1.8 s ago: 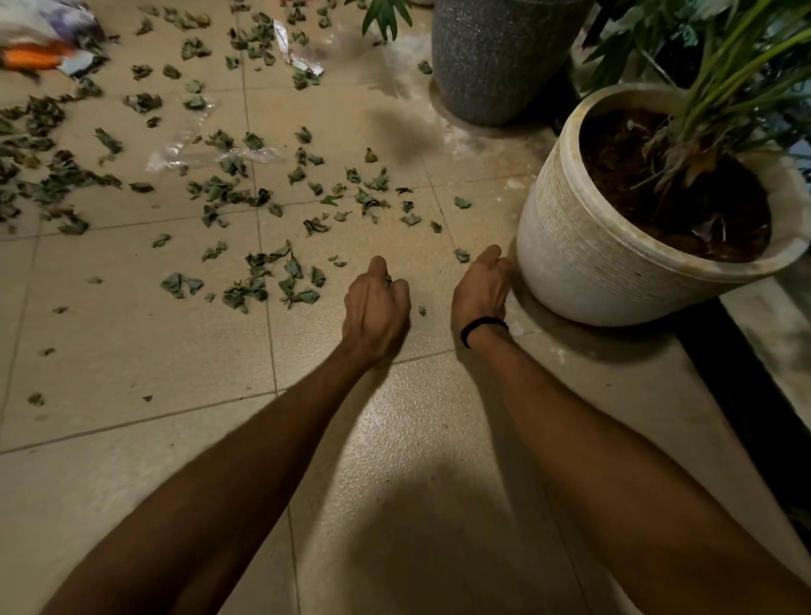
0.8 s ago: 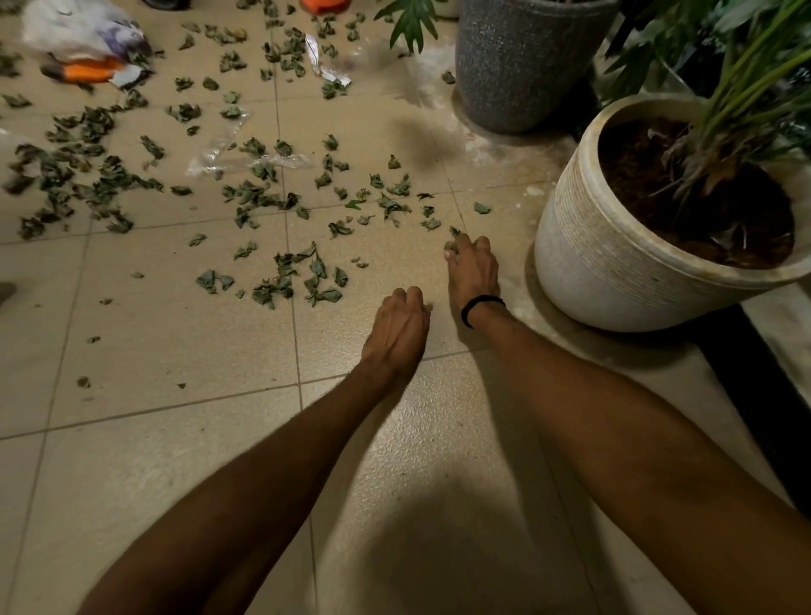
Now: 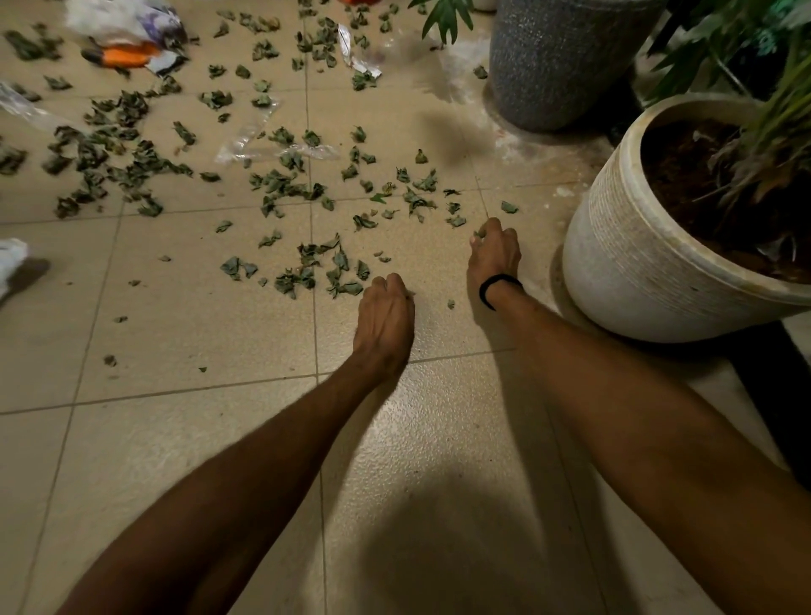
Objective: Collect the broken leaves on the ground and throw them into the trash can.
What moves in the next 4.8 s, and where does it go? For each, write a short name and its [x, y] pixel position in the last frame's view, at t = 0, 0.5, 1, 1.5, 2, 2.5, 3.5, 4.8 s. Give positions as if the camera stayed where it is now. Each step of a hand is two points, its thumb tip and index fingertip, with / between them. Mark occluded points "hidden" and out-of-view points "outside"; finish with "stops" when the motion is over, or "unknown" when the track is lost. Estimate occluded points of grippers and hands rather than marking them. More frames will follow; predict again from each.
small handful of dried leaves: [411, 294] [405, 290] [418, 294] [430, 298] [297, 283] outside hidden hidden
small handful of dried leaves: [478, 236] [479, 276] [497, 291] [476, 286] [395, 304] [1, 414] hidden hidden
left hand: [404, 295]/[402, 298] [412, 295]/[403, 286] [453, 305]/[442, 311] [424, 296]/[421, 298] [308, 285]/[291, 289] outside unknown
right hand: [481, 243]/[488, 233] [478, 266]/[483, 276] [499, 285]/[488, 282] [473, 283]/[468, 279] [391, 288]/[395, 295] outside unknown

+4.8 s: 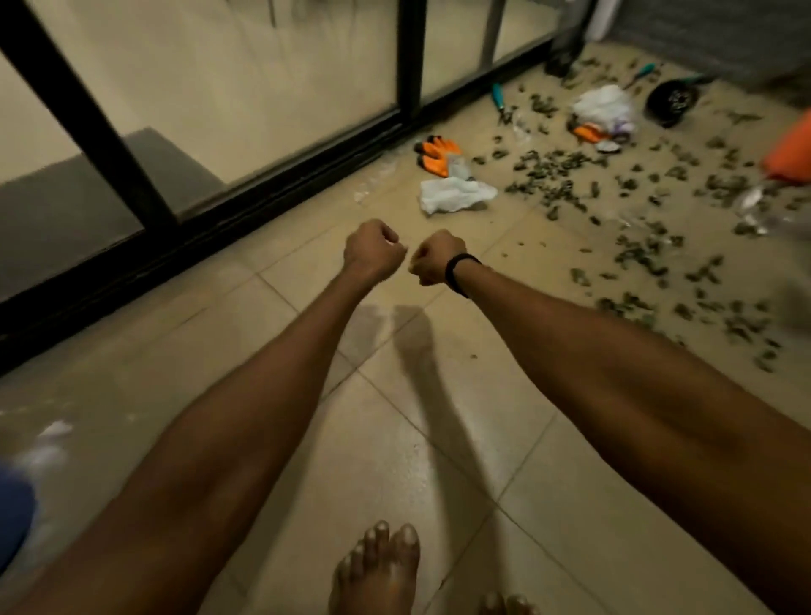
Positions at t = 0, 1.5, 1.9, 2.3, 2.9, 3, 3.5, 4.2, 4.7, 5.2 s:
left hand: [407, 245]/[395, 242] [488, 280]/[483, 258] [491, 270]/[489, 271] [473, 266]/[479, 264] [474, 261]/[480, 258] [471, 269]/[479, 267] [475, 272]/[480, 275] [498, 245]/[499, 245] [507, 244]/[509, 246] [518, 247]/[518, 248]
right hand: [409, 270]/[419, 271] [540, 309]/[531, 309] [547, 298]/[541, 297] [533, 302]/[531, 302] [541, 280]/[536, 279] [534, 272]/[529, 269] [510, 254]/[503, 257] [550, 270]/[549, 267] [520, 252]/[512, 257] [575, 246]/[567, 251]

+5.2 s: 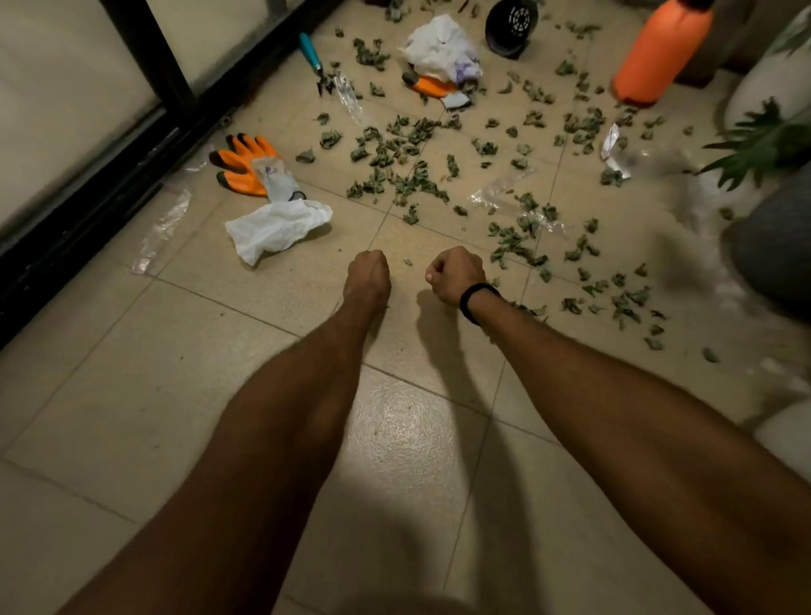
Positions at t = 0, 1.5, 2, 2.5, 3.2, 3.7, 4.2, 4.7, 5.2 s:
bunch of crumpled green leaves: [532, 312] [532, 312] [526, 331] [507, 305] [506, 316] hidden hidden hidden hidden
bunch of broken green leaves: [541, 347] [541, 347] [540, 340] [547, 331] hidden hidden hidden hidden [547, 314]
left hand: [380, 278]/[380, 277] [502, 290]/[505, 292] [520, 345]/[495, 315] [483, 308]/[486, 296] [491, 300]/[495, 309] [538, 344]/[509, 323] [510, 304]/[504, 318] [493, 299]/[463, 278] [460, 288]/[455, 290]
right hand: [440, 275]/[433, 283] [556, 340]/[566, 341] [543, 349]/[549, 340] [548, 343]/[544, 340] [564, 320]/[557, 322] [552, 319]/[551, 326] [567, 304]/[564, 327] [550, 315]/[544, 328] [565, 307]/[558, 300]

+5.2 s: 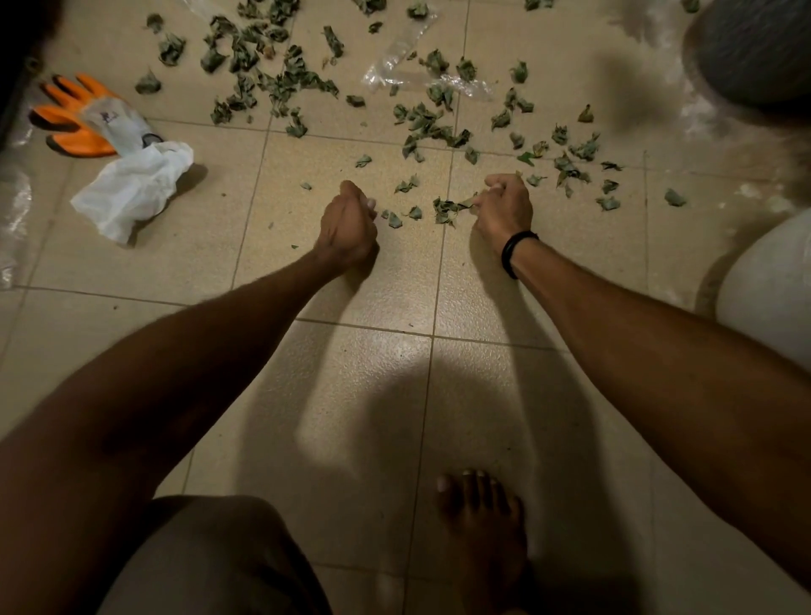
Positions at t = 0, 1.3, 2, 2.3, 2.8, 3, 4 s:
bunch of broken green leaves: [476, 203] [474, 207] [510, 212] [523, 214] [548, 217] [529, 224] [505, 186]
left hand: [368, 201]/[365, 205] [381, 200]/[391, 198] [434, 220]/[403, 206] [411, 211]/[405, 201] [430, 198]/[431, 192] [482, 218]/[468, 226] [409, 161]/[408, 189]
right hand: [494, 189]/[487, 182] [491, 200]/[473, 196] [447, 211]/[465, 198] [481, 205]/[477, 194] [540, 206]/[539, 217] [517, 221]/[524, 223] [521, 171]/[514, 179]

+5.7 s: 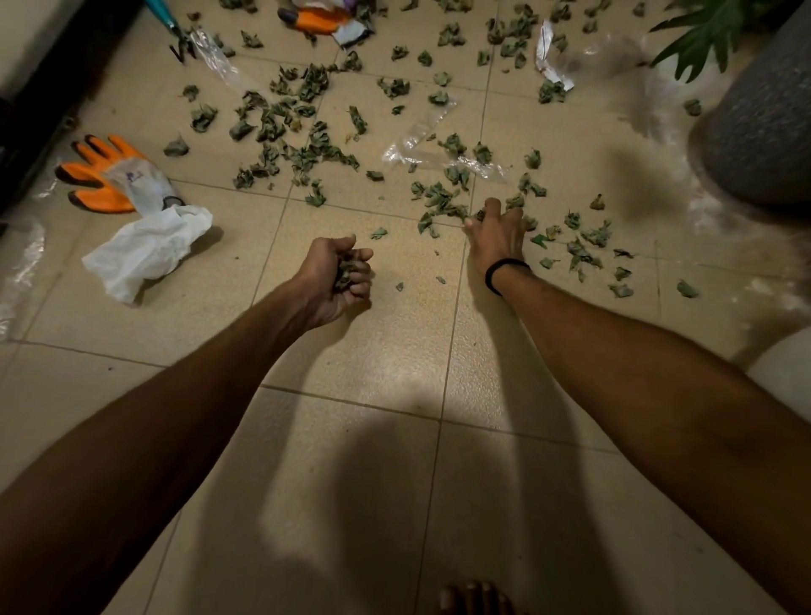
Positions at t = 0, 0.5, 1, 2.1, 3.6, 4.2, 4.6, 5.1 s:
bunch of crumpled green leaves: [343, 273] [420, 225] hidden hidden hidden hidden hidden hidden
bunch of broken green leaves: [479, 217] [484, 232] [455, 208] [452, 272] hidden hidden hidden hidden
left hand: [354, 245]/[365, 257] [419, 221]/[407, 236] [401, 212]/[400, 223] [404, 284]/[394, 281] outside unknown
right hand: [472, 223]/[486, 215] [493, 234]/[494, 225] [456, 207]/[460, 204] [445, 285]/[449, 273] outside unknown

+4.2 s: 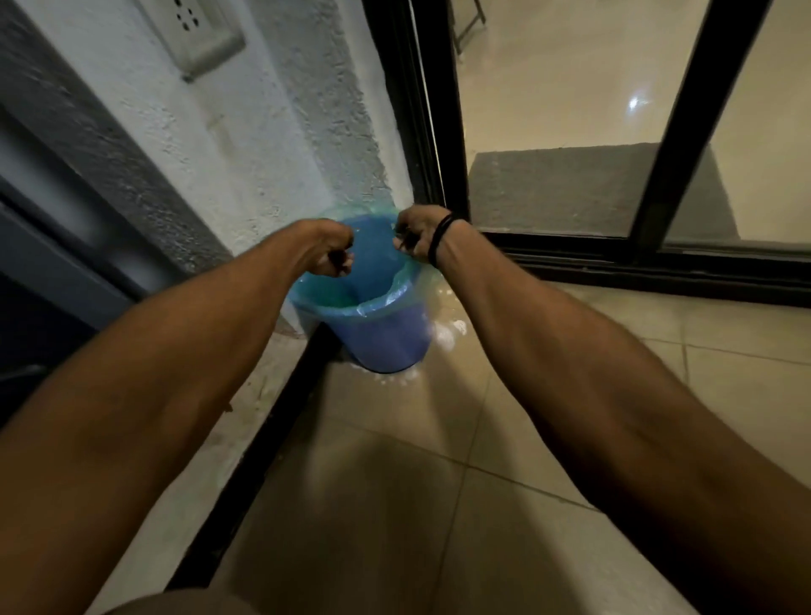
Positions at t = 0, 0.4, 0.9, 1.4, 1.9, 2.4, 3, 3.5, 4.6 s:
left hand: [341, 245]/[348, 245] [340, 219]/[340, 247] [345, 200]/[349, 220] [719, 193]/[684, 217] outside outside outside outside outside
right hand: [399, 226]/[397, 221] [386, 184]/[388, 231] [434, 193]/[411, 197] [768, 256]/[772, 255] outside outside outside outside outside

